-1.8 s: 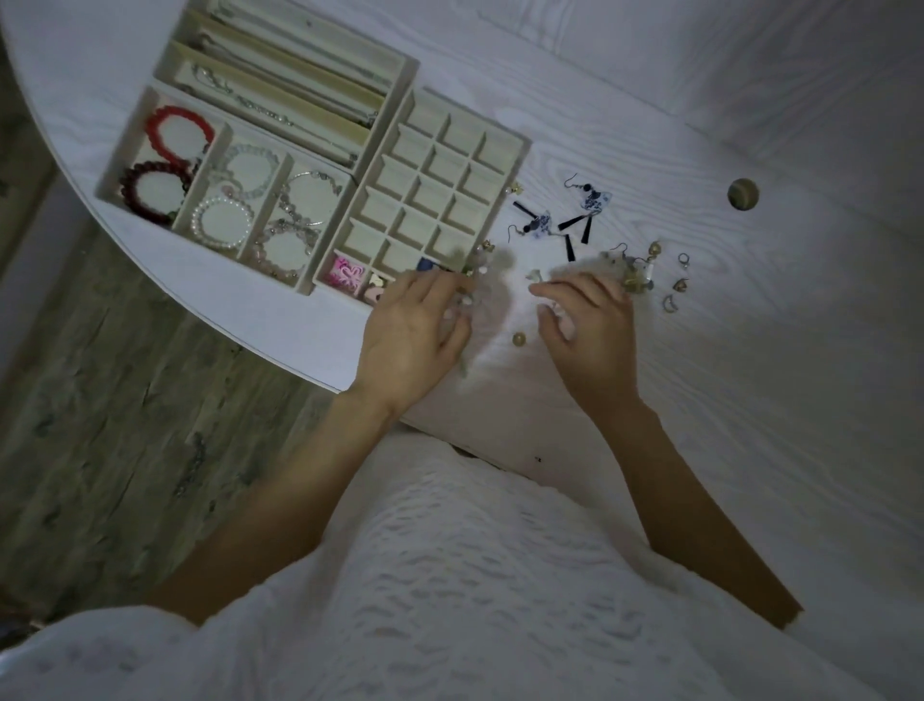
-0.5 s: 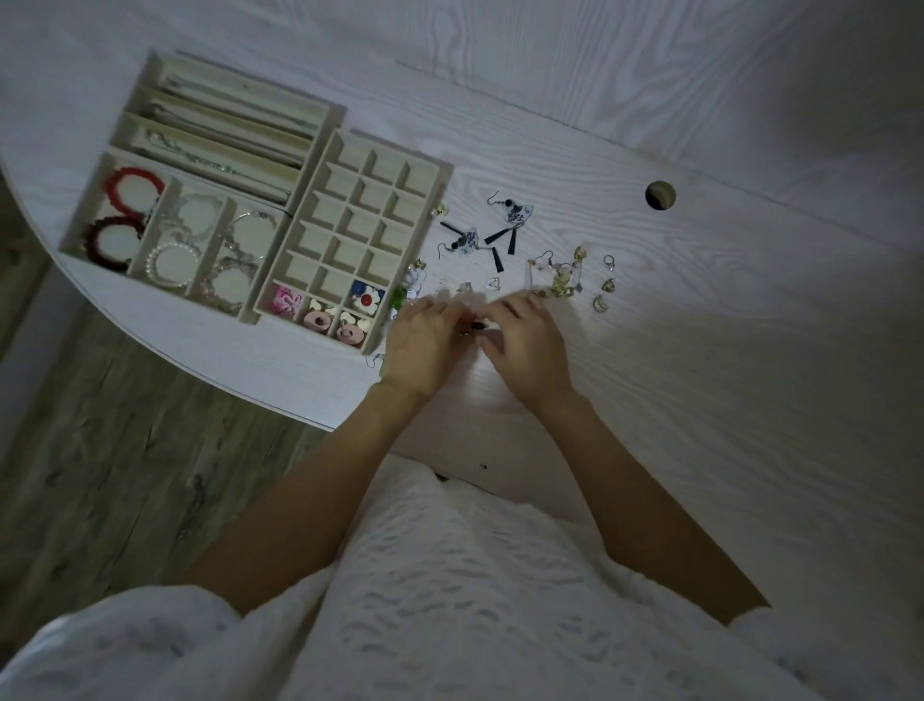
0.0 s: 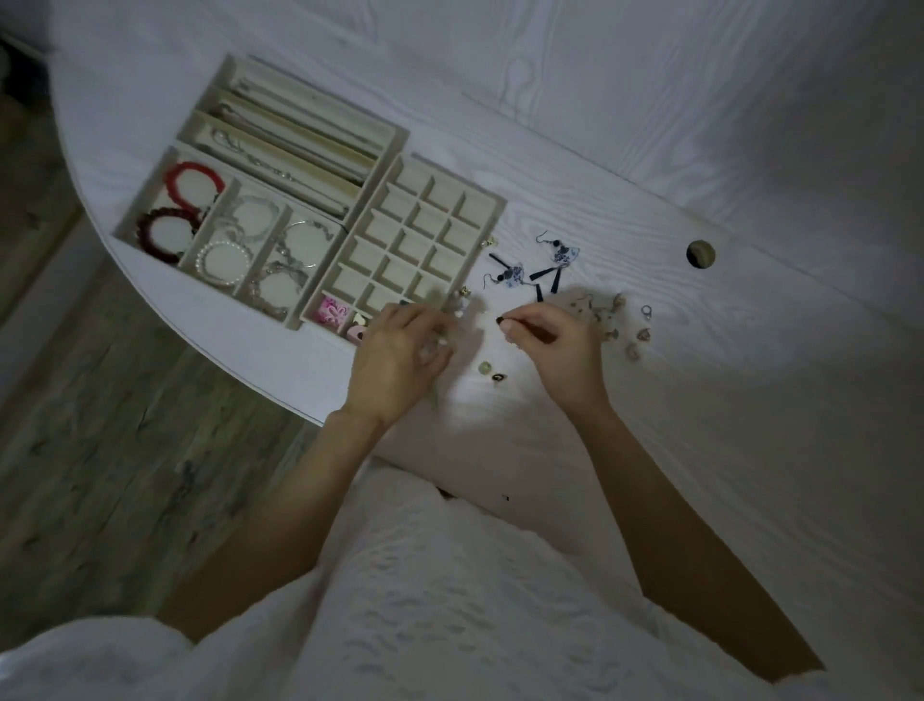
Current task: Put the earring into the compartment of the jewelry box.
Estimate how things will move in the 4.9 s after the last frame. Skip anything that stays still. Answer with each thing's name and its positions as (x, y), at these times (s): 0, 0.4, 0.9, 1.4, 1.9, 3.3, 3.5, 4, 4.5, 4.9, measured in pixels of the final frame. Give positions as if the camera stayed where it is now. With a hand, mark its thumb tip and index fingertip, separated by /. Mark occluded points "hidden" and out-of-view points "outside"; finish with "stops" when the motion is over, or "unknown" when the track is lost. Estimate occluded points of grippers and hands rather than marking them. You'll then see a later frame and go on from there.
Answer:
round black stud earring: (501, 319) (421, 292) stops
black and gold oval stud earring: (485, 369) (485, 369) (485, 369) (485, 369) (485, 369) (485, 369) (486, 366) (461, 379) (439, 389) (442, 386)
left hand: (450, 343)/(445, 322) (422, 354)/(392, 286) (421, 361)/(393, 284) (418, 358)/(394, 285) (418, 357)/(394, 286) (413, 355)/(402, 302) (413, 357)/(403, 304) stops
right hand: (507, 324)/(505, 319) (434, 289)/(416, 285) (433, 290)/(434, 288) (434, 291)/(441, 288) (423, 286)/(423, 288) (491, 373)/(492, 360) (484, 367)/(486, 368) (502, 353)/(491, 345) (464, 399)/(457, 374) (451, 393)/(450, 388)

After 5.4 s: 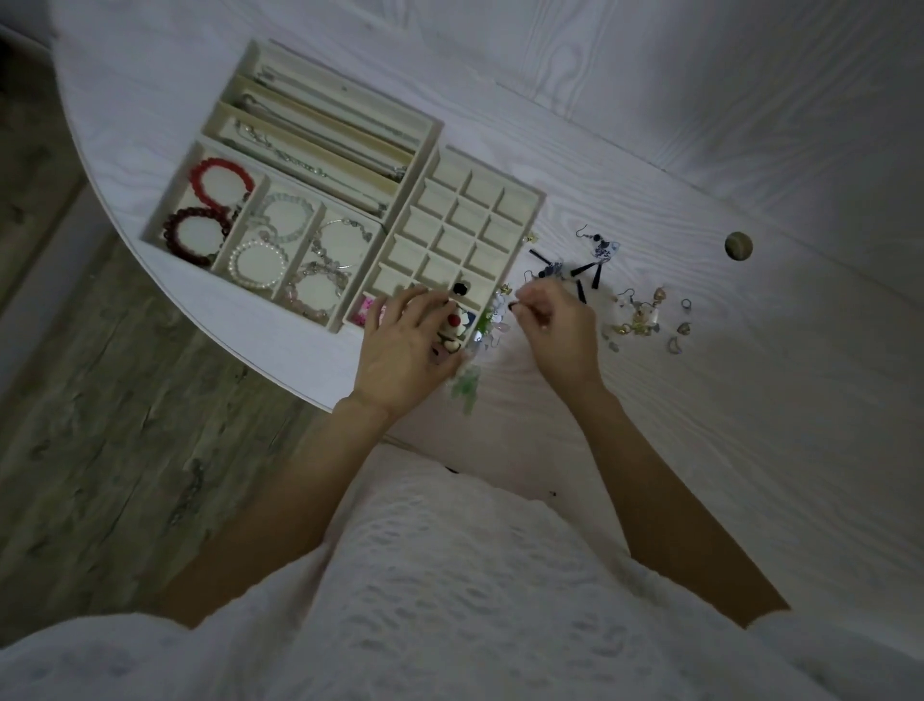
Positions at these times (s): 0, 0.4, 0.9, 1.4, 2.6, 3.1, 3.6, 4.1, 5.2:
black and gold oval stud earring: (513, 306) (480, 261) (480, 264) stops
black and gold oval stud earring: (562, 340) (562, 340) (562, 340) (562, 340) (562, 340) (562, 340) (562, 340) (543, 286) (486, 262)
left hand: (464, 349)/(448, 310) (448, 336)/(447, 308) (446, 327)/(446, 310) (444, 326)/(447, 313) (446, 326)/(446, 311) (472, 328)/(463, 307) (546, 342)/(552, 320) (489, 333)/(441, 266) (476, 329)/(447, 280)
right hand: (520, 307)/(516, 297) (488, 254)/(482, 250) (491, 259)/(485, 260) (472, 261)/(472, 262) (483, 260)/(481, 270) (583, 297)/(580, 291) (563, 347)/(576, 329) (548, 285)/(548, 289) (495, 243)/(501, 248)

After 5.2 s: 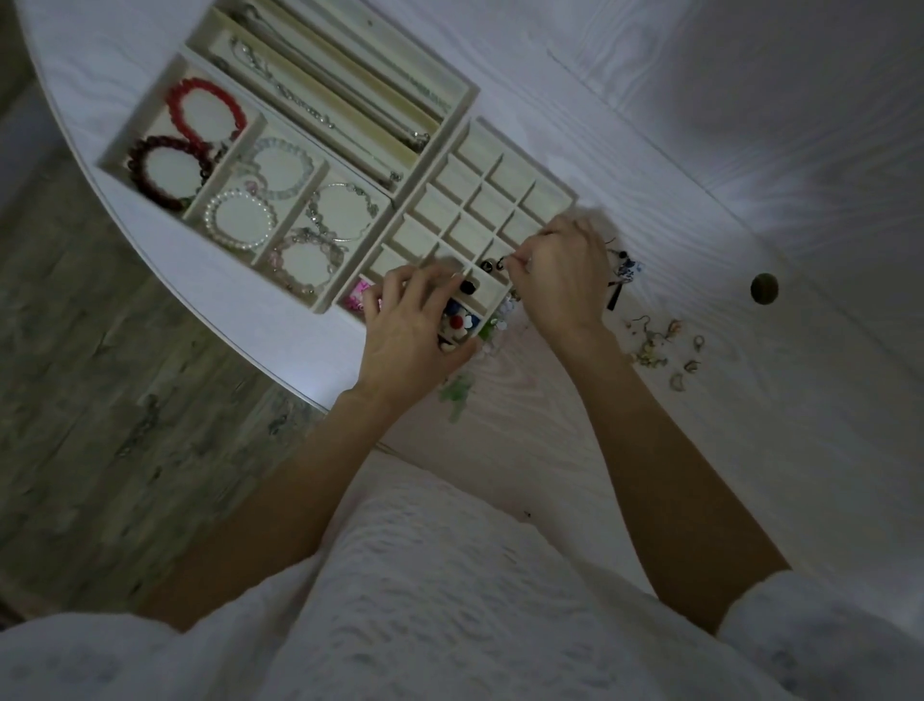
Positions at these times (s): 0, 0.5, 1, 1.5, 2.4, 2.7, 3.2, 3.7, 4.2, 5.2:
blue-white earring with black tassels: (627, 270) (627, 270) (627, 270) (627, 270) (627, 270) (627, 270) (626, 270) (617, 296) (495, 306) (421, 292)
left hand: (478, 337)/(455, 276) (476, 336)/(454, 277) (478, 336)/(455, 277) (478, 335)/(455, 276) (477, 338)/(458, 279) (533, 361)/(536, 323) (538, 321)/(558, 289) (622, 329)/(640, 248) (476, 315)/(490, 309) (392, 315)/(400, 298)
right hand: (515, 244)/(519, 249) (532, 250)/(521, 251) (518, 261)/(510, 263) (518, 259)/(507, 260) (577, 303)/(574, 286) (616, 408)/(641, 376) (643, 270)/(646, 258) (630, 288)/(631, 277) (509, 297)/(503, 295) (436, 298)/(444, 305)

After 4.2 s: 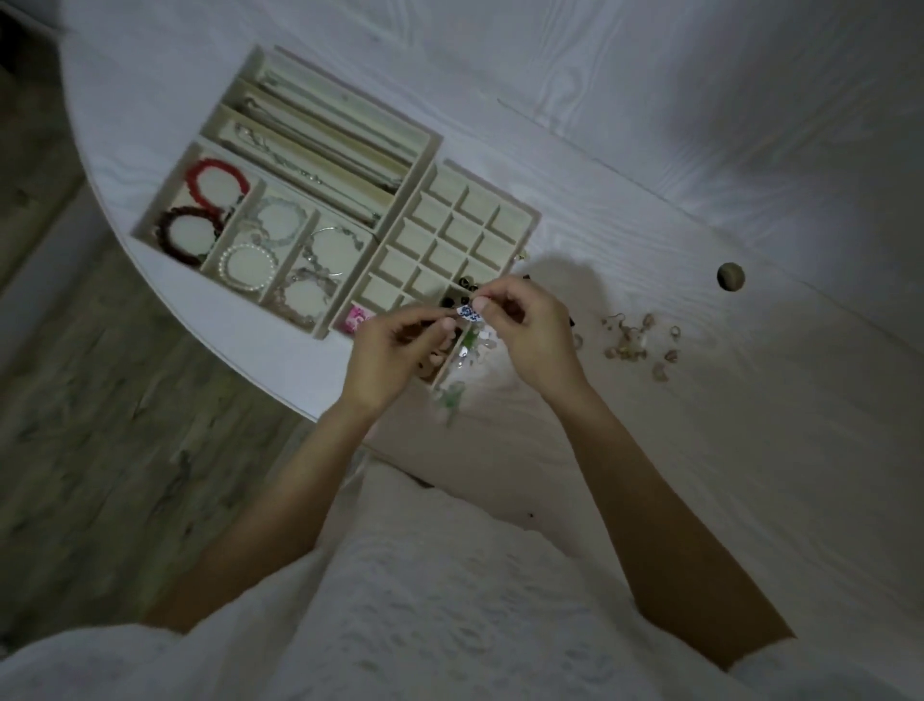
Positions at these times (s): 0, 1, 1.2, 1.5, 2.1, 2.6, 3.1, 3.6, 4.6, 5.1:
blue-white earring with black tassels: (468, 312) (405, 311) stops
blue-white earring with black tassels: (536, 302) (536, 302) (536, 302) (536, 302) (536, 302) (536, 302) (531, 302) (526, 301) (407, 295) (402, 316)
left hand: (449, 320)/(460, 312) (380, 333)/(388, 320) (383, 331)/(392, 318) (376, 329)/(385, 318) (384, 332)/(391, 314) (375, 332)/(383, 321) (414, 350)/(393, 315) (417, 351)/(390, 314) (394, 318)/(392, 279) (367, 328)/(367, 297)
right hand: (478, 302)/(473, 301) (418, 314)/(429, 321) (412, 322)/(419, 327) (420, 320)/(419, 319) (416, 321)/(426, 328) (421, 324)/(419, 320) (500, 301)/(494, 295) (538, 312)/(539, 305) (410, 296)/(407, 289) (446, 314)/(435, 298)

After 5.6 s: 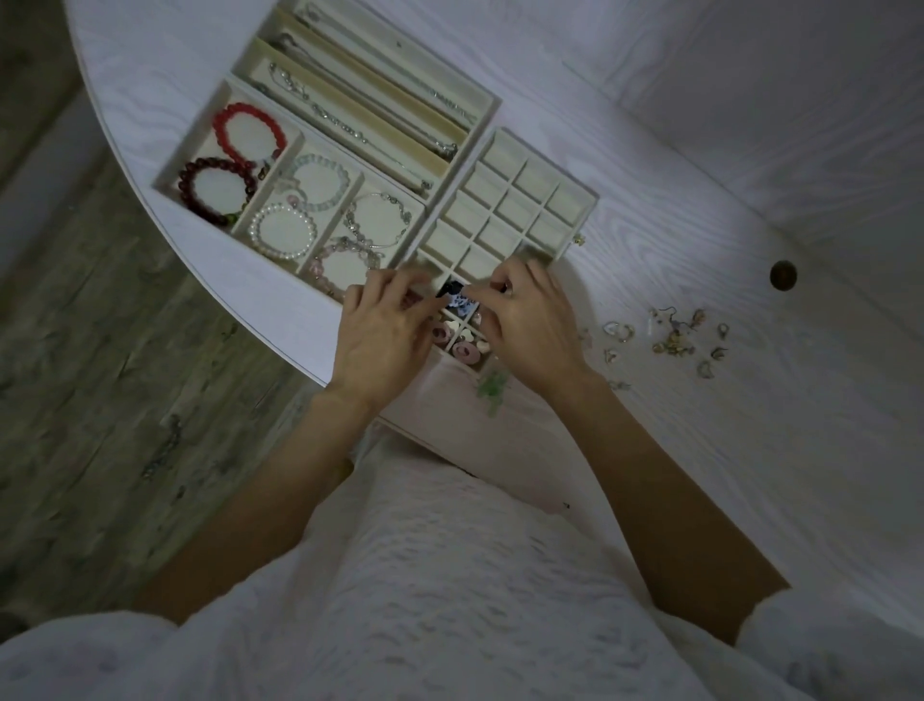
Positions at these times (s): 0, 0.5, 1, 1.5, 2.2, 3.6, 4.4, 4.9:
small silver earring: (583, 337) (583, 337) (583, 337) (583, 337) (583, 337) (484, 279) (474, 265) (475, 268)
left hand: (429, 321)/(439, 299) (427, 317)/(443, 285) (432, 314)/(439, 301) (428, 312)/(443, 285) (557, 359)/(576, 327) (475, 273)/(480, 259) (452, 282)/(457, 268) (442, 283)/(451, 259)
right hand: (493, 308)/(476, 287) (481, 305)/(474, 306) (488, 309)/(478, 295) (479, 310)/(463, 304) (607, 382)/(612, 361) (483, 286)/(491, 287) (489, 266)/(492, 271) (492, 265)/(489, 266)

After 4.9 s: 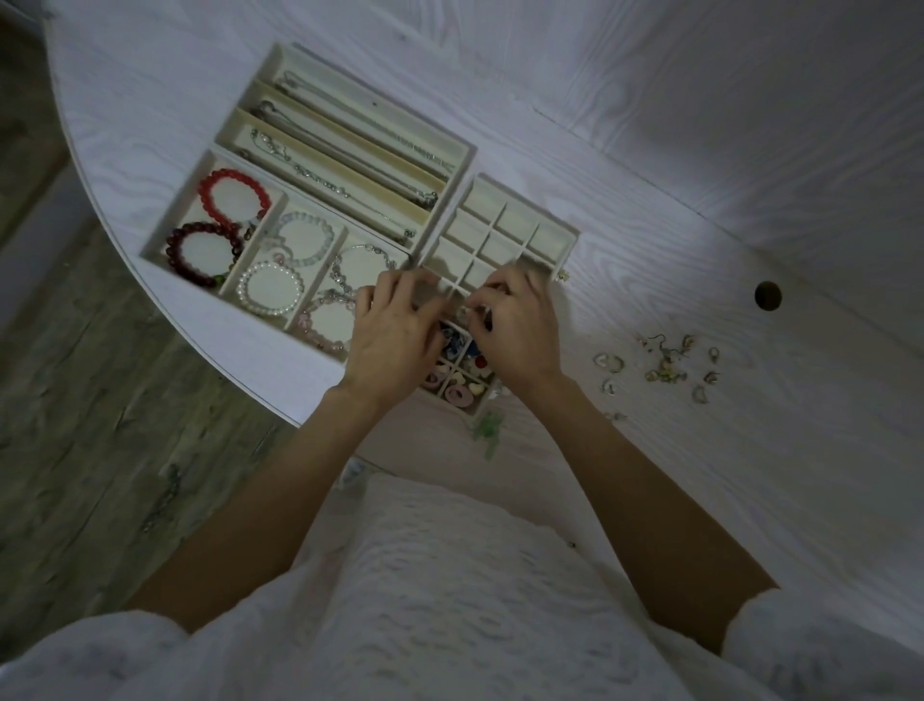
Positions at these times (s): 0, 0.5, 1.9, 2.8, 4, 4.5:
small silver earring: (615, 416) (615, 416) hidden (534, 375) (468, 312) hidden
left hand: (430, 328)/(438, 303) (440, 322)/(453, 301) (512, 381)/(502, 379) (472, 411)/(468, 399) (422, 312)/(428, 302) (449, 322)/(447, 309)
right hand: (478, 308)/(476, 308) (481, 330)/(474, 329) (623, 412)/(629, 386) (552, 378)/(548, 373) (514, 312)/(500, 305) (498, 324)/(487, 320)

